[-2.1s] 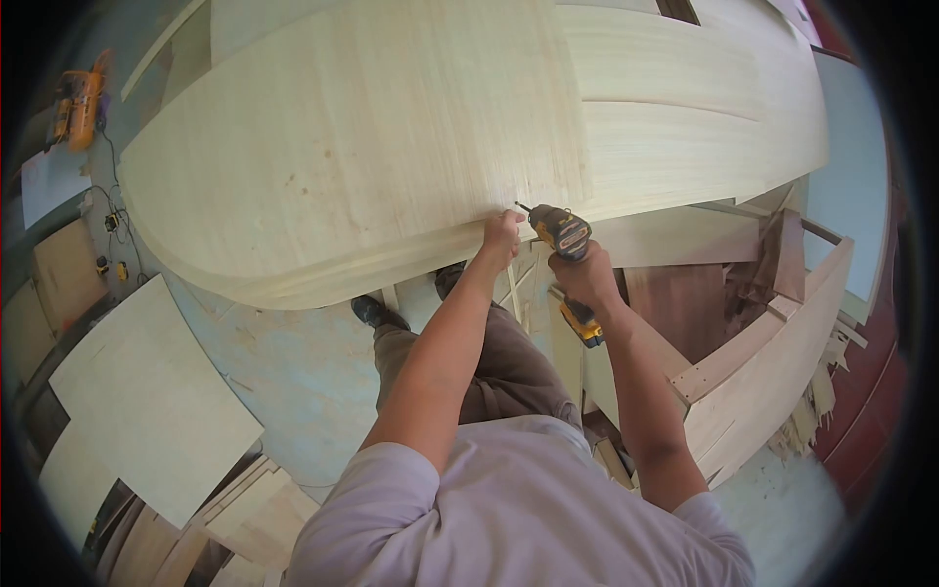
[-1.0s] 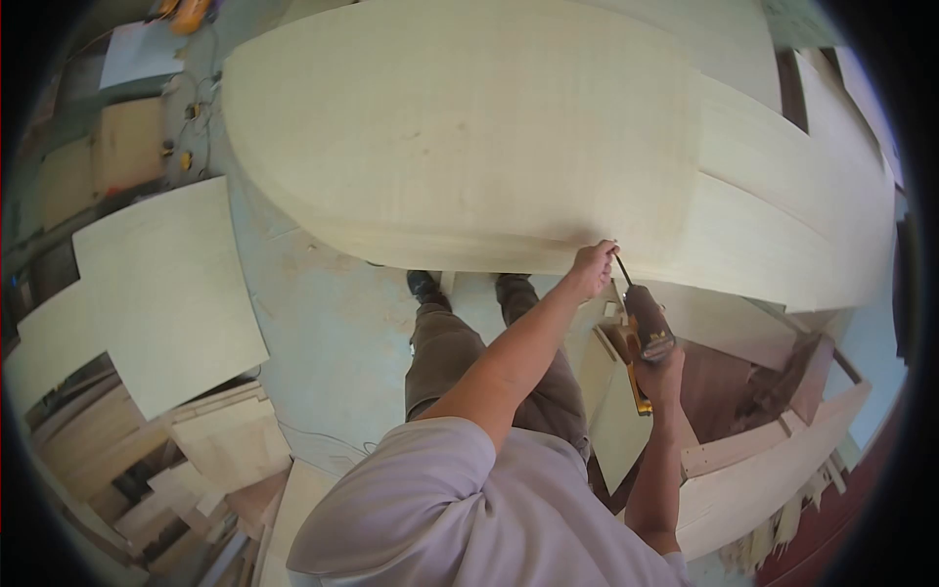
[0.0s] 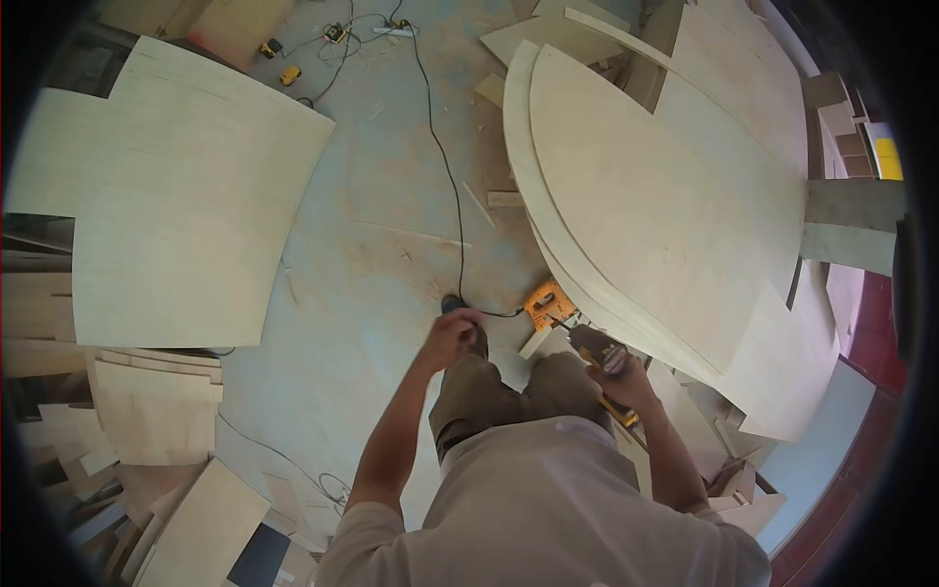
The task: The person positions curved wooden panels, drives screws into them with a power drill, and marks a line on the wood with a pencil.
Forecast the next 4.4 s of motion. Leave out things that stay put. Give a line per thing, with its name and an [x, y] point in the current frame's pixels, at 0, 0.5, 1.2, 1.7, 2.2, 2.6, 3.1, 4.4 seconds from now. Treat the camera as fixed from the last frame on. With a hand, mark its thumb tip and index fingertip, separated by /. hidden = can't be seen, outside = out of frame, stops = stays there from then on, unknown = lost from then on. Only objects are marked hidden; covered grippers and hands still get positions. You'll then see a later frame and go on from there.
cordless power drill: [602, 354] [537, 263] [567, 116] [507, 92] [487, 143] [456, 196] [409, 208] [439, 172]
left hand: [468, 322]/[480, 320] [372, 232]/[379, 234] [468, 67]/[470, 73] [492, 19]/[491, 23] [547, 64]/[543, 69] [522, 83]/[510, 86] [552, 73]/[543, 76] [544, 64]/[535, 69]
right hand: [593, 373]/[603, 359] [531, 278]/[540, 266] [559, 117]/[575, 131] [489, 87]/[495, 107] [465, 124]/[470, 151] [438, 183]/[433, 199] [398, 184]/[383, 192] [429, 149]/[416, 163]

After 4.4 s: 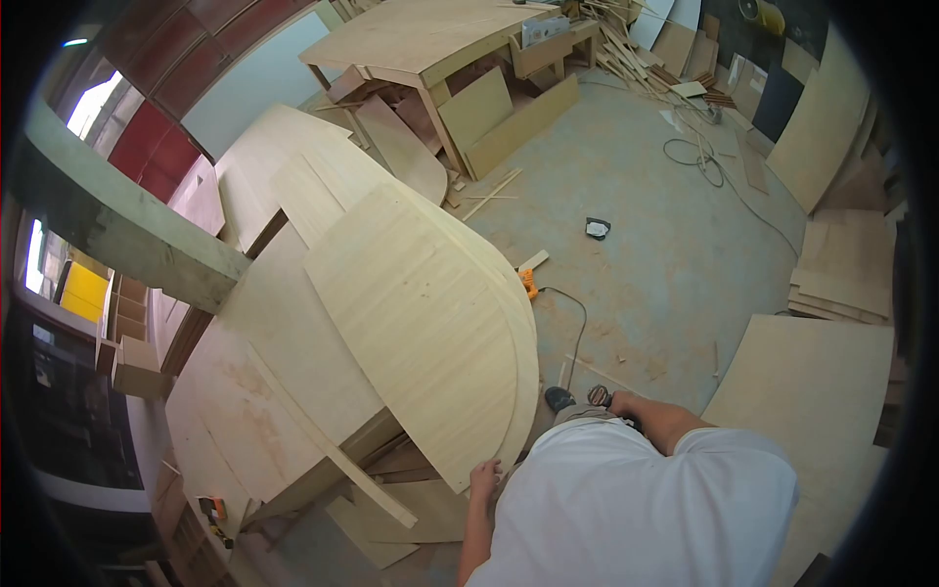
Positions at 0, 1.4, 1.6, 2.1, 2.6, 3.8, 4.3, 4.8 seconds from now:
cordless power drill: [602, 398] [606, 399] [605, 399] [600, 398] [600, 396] [603, 392] [600, 388] [600, 377]
left hand: [494, 462]/[500, 462] outside outside outside outside outside outside [513, 561]/[538, 484]
right hand: [604, 417]/[615, 411] [606, 418]/[618, 414] [606, 417]/[617, 412] [604, 417]/[616, 409] [605, 414]/[616, 407] [604, 410]/[616, 400] [602, 404]/[614, 392] [606, 392]/[614, 385]

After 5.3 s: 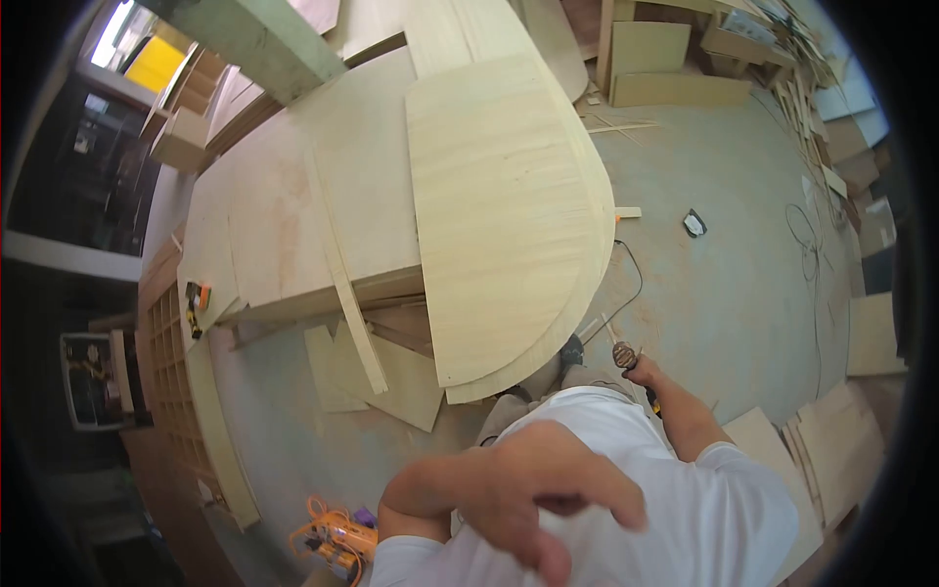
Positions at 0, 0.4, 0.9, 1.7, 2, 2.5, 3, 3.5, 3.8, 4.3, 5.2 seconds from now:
cordless power drill: [627, 358] [616, 373] [616, 384] [611, 375] [611, 373] [610, 372] [610, 373] [610, 374] [608, 374] [609, 375] [610, 381]
left hand: [581, 563]/[600, 529] [484, 382]/[474, 389] [470, 400]/[468, 407] [479, 394]/[476, 403] [481, 393]/[478, 400] [481, 390]/[478, 398] [482, 390]/[479, 397] [482, 392]/[479, 399] [483, 392]/[480, 399] [482, 394]/[480, 401] [479, 398]/[484, 402]
right hand: [623, 376]/[634, 370] [603, 389]/[613, 387] [606, 400]/[616, 400] [606, 392]/[618, 385] [607, 390]/[619, 383] [607, 390]/[618, 384] [606, 391]/[617, 385] [605, 392]/[617, 386] [605, 391]/[617, 385] [606, 392]/[618, 386] [604, 400]/[617, 391]

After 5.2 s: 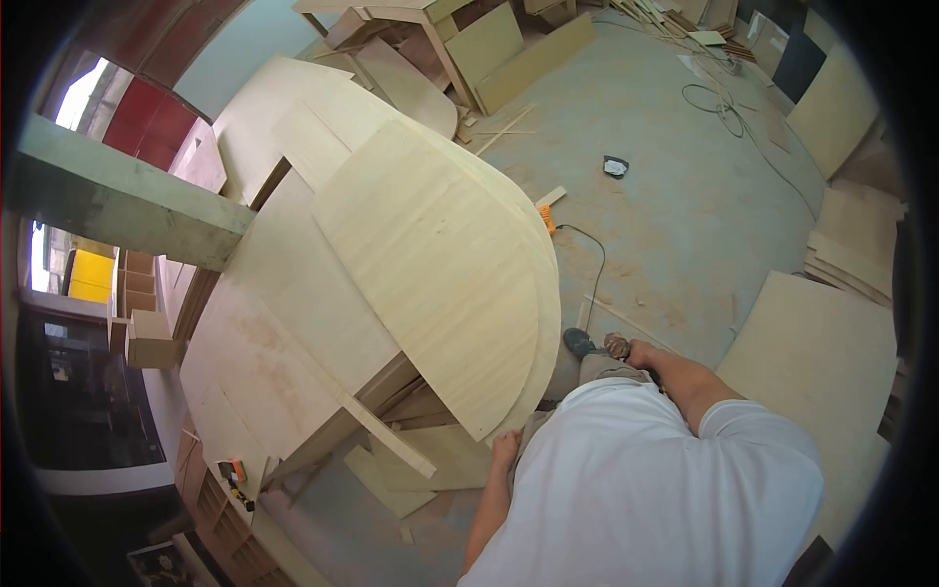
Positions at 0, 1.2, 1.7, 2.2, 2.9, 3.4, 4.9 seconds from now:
cordless power drill: [618, 348] [692, 287] [622, 183] [503, 90] [415, 71] [393, 90] [391, 104]
small dark screw: hidden hidden hidden hidden [430, 128] [416, 142] [402, 138]
left hand: [513, 432]/[520, 433] [586, 293]/[588, 295] [535, 248]/[538, 251] [470, 160]/[474, 159] [407, 122]/[407, 117] [404, 132]/[400, 130] [416, 152]/[427, 143]
right hand: [622, 367]/[630, 351] [693, 300]/[696, 289] [633, 189]/[619, 172] [514, 92]/[499, 89] [418, 72]/[418, 75] [400, 88]/[392, 93] [397, 100]/[395, 101]

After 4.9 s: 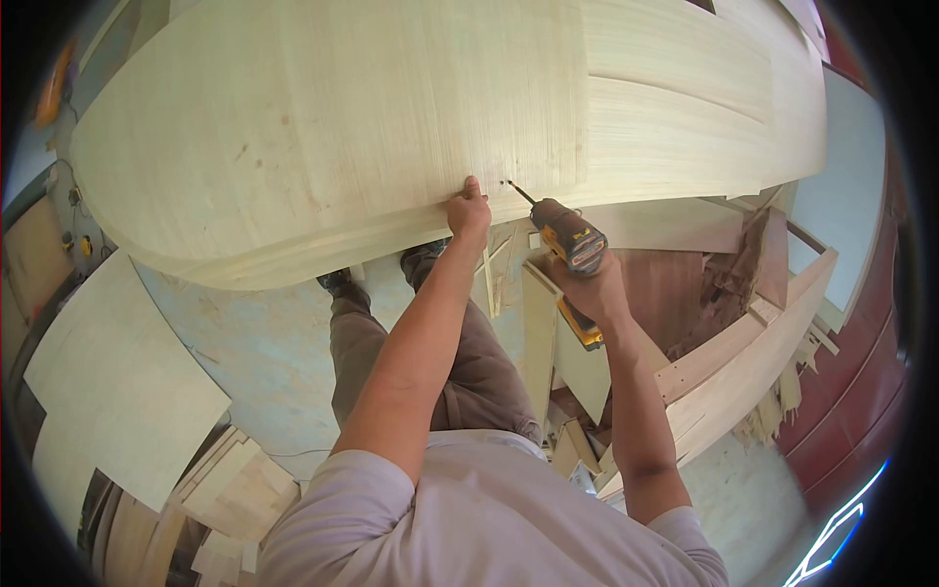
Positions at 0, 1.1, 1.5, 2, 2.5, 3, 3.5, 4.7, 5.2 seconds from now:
cordless power drill: [571, 242] [575, 278] [488, 355] [231, 421] [187, 420] [84, 335] [41, 198] [87, 251] [74, 245]
small dark screw: hidden hidden hidden hidden hidden [162, 219] [130, 134] [187, 164] [173, 176]
left hand: [472, 177]/[481, 202] [476, 176]/[488, 196] [413, 258]/[419, 257] [208, 311]/[210, 316] [159, 319]/[164, 324] [97, 247]/[101, 252] [72, 149]/[73, 151] [123, 169]/[129, 171] [113, 179]/[120, 181]
right hand: [560, 261]/[570, 253] [559, 297]/[570, 258] [474, 378]/[485, 340] [232, 438]/[228, 409] [185, 429]/[188, 408] [85, 344]/[85, 324] [38, 214]/[43, 197] [84, 270]/[91, 252] [71, 266]/[76, 246]

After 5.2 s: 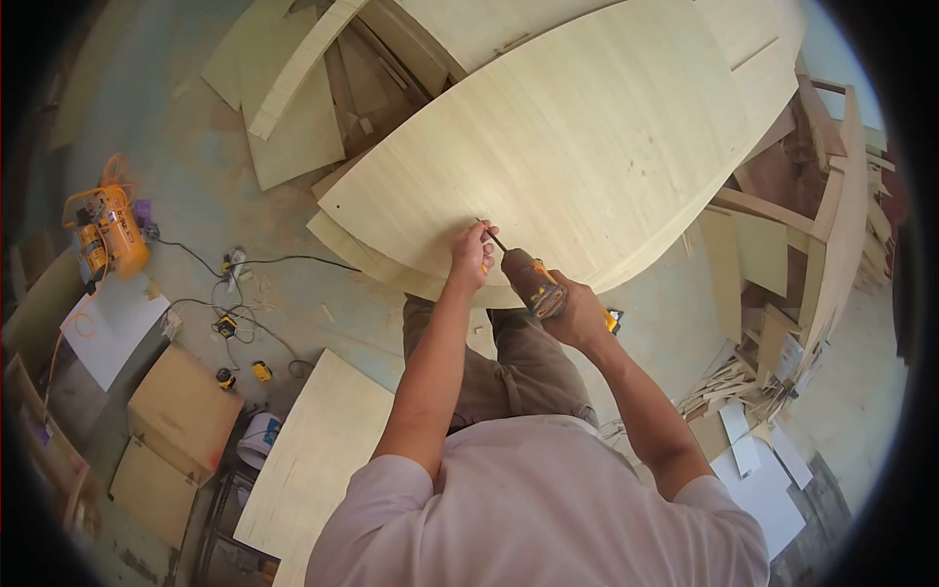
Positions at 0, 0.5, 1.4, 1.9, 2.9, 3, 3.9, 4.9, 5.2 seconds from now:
cordless power drill: [536, 286] [552, 305] [551, 293] [542, 292] hidden hidden outside stops
stack of curved plywood panels: [543, 161] [543, 161] [543, 161] [543, 161] hidden hidden [579, 168] [628, 248] [675, 290]
small dark screw: [480, 222] [505, 244] [504, 240] [503, 238] [504, 253] [504, 253] [504, 253] [556, 361] hidden
left hand: [482, 224]/[488, 224] [501, 251]/[508, 260] [458, 271]/[450, 287] [458, 271]/[448, 284] unknown
right hand: [541, 312]/[545, 285] [552, 326]/[559, 308] [551, 314]/[557, 302] [548, 307]/[555, 295] unknown

